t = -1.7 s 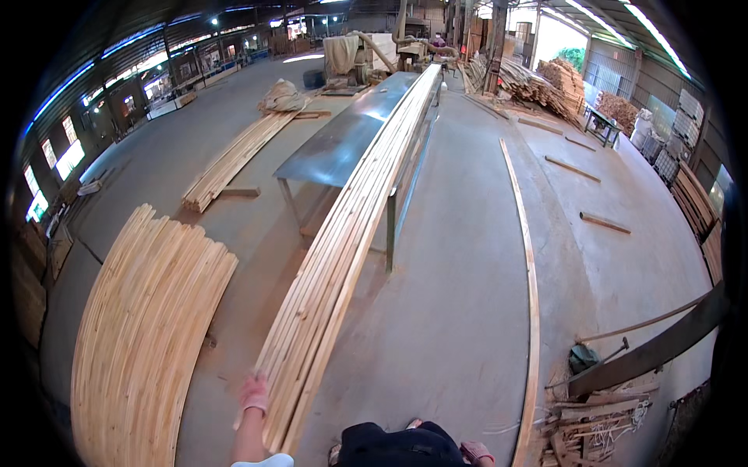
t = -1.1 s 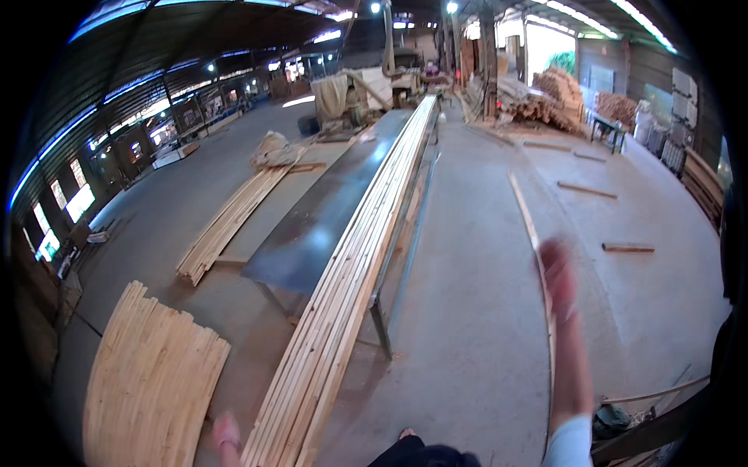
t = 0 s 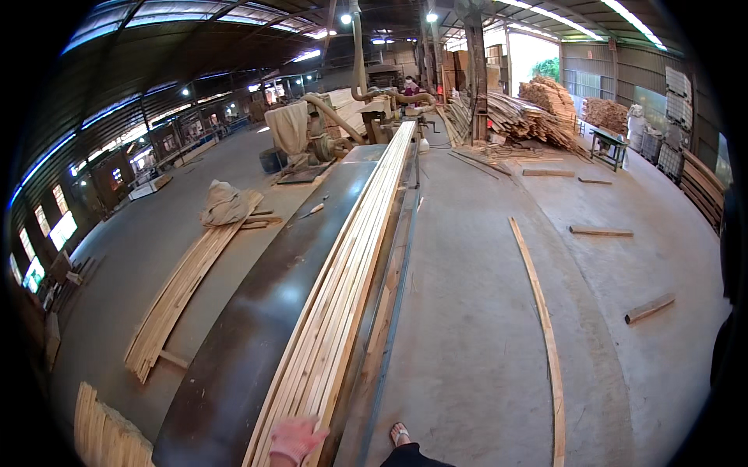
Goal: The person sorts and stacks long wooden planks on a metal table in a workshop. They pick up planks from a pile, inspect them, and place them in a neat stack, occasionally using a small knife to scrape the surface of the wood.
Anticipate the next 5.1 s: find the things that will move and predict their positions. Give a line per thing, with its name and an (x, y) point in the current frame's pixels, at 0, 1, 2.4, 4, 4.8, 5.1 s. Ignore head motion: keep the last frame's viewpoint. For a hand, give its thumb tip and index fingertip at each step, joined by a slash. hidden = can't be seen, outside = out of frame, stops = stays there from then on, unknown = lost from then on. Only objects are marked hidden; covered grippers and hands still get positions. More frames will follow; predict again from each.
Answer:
bundle of long wooden planks: (361, 266) (361, 266) (374, 203) (371, 243) stops
bundle of long wooden planks: (341, 260) (341, 260) (360, 210) (349, 236) stops
left hand: (328, 432)/(315, 419) (346, 234)/(324, 235) (381, 232)/(353, 233) (374, 261)/(353, 262) (376, 268)/(361, 268) (371, 265)/(369, 280)
right hand: outside (502, 303)/(504, 307) (377, 199)/(369, 197) (389, 207)/(368, 204) (390, 206)/(381, 198) (393, 211)/(385, 200)

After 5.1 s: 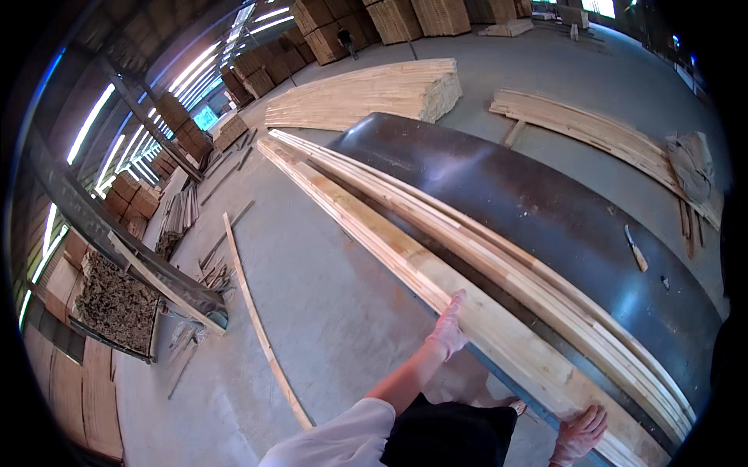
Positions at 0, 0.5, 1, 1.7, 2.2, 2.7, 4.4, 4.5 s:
bundle of long wooden planks: (503, 333) (510, 342) (540, 349) (676, 404) stops
bundle of long wooden planks: (532, 286) (532, 286) (532, 286) (577, 340) (570, 349) (574, 357) stops
left hand: (467, 303)/(465, 301) (454, 310)/(458, 310) (443, 310)/(450, 311) (520, 316)/(543, 267) (504, 318)/(525, 286) (501, 316)/(526, 283) (521, 331)/(542, 292) (522, 331)/(543, 292)
right hand: (578, 415)/(597, 405) (566, 432)/(594, 402) (581, 419)/(594, 399) (591, 374)/(618, 329) (593, 373)/(603, 359) (584, 375)/(609, 345) stops

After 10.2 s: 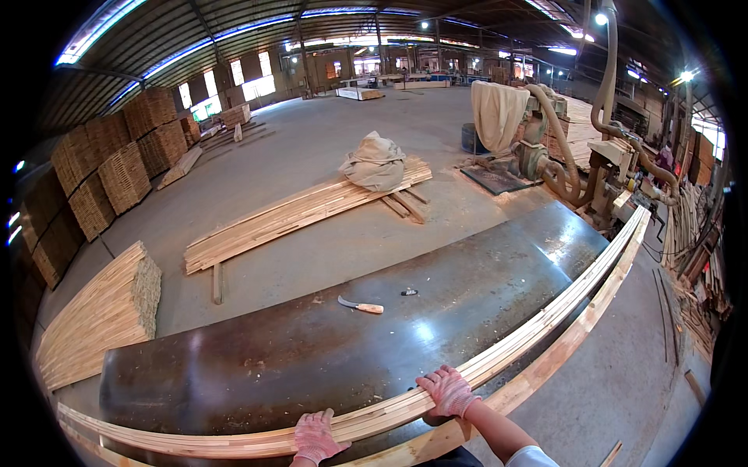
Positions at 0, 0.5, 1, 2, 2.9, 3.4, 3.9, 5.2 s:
bundle of long wooden planks: (397, 411) (397, 411) (397, 411) (399, 406) (394, 405) (388, 412) (393, 426) (420, 423)
long knotty wooden plank: (623, 200) (623, 200) (623, 200) (623, 200) (623, 200) (623, 200) (422, 298) (461, 309)
right hand: (429, 411)/(420, 378) (430, 411)/(421, 378) (430, 411)/(421, 379) (428, 412)/(418, 379) (426, 412)/(415, 378) (427, 410)/(417, 379) (395, 352)/(399, 337) (482, 326)/(481, 305)

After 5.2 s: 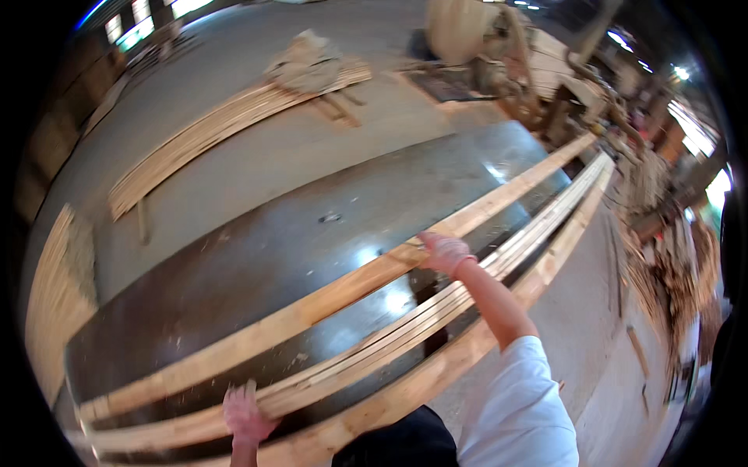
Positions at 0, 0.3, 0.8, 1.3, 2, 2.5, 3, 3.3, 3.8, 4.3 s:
bundle of long wooden planks: (356, 362) (312, 379) (218, 399) stops
long knotty wooden plank: (392, 266) (324, 299) (239, 337) (211, 338) (169, 375) (139, 401) (122, 407) (85, 420) hidden hidden
curved knife with wooden handle: (271, 242) (271, 242) (271, 242) (271, 242) (271, 242) (271, 242) (186, 359) (184, 363) (212, 417) (127, 429)
left hand: (280, 419)/(252, 383) (288, 416)/(255, 382) (272, 432)/(229, 399) outside outside (102, 419)/(98, 404) (112, 425)/(102, 404) (102, 430)/(93, 407) (80, 433)/(71, 410) unknown
right hand: (419, 265)/(419, 237) (400, 271)/(399, 238) (329, 320)/(311, 294) (261, 349)/(245, 321) (190, 388)/(182, 359) (168, 404)/(168, 380) (140, 397)/(148, 383) (128, 395)/(135, 381) (134, 446)/(136, 443) (103, 444)/(108, 444)

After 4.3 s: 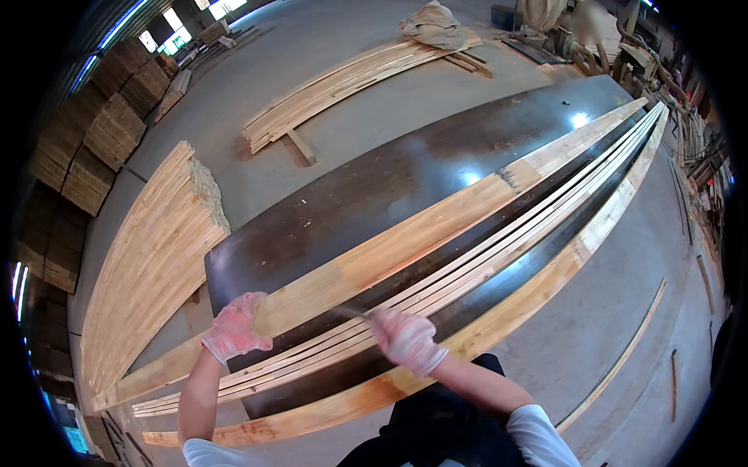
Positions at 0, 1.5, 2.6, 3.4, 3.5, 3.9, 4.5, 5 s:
long knotty wooden plank: (456, 214) (454, 214) (598, 139) (618, 113) (620, 113) (620, 115) (630, 108) (652, 95)
curved knife with wooden handle: (365, 318) (541, 291) (617, 296) (650, 296) (660, 271) (667, 235) (653, 191) (645, 122)
left hand: (270, 345)/(259, 298) (294, 329)/(285, 297) (597, 156)/(589, 138) (626, 122)/(613, 107) (626, 123)/(613, 107) (624, 125)/(610, 109) (629, 120)/(620, 108) (649, 111)/(638, 94)
right hand: (375, 320)/(382, 320) (552, 290)/(543, 295) (640, 285)/(640, 286) (663, 268)/(662, 271) (674, 239)/(672, 242) (678, 198)/(678, 202) (671, 155)/(669, 157) (668, 104)/(666, 105)

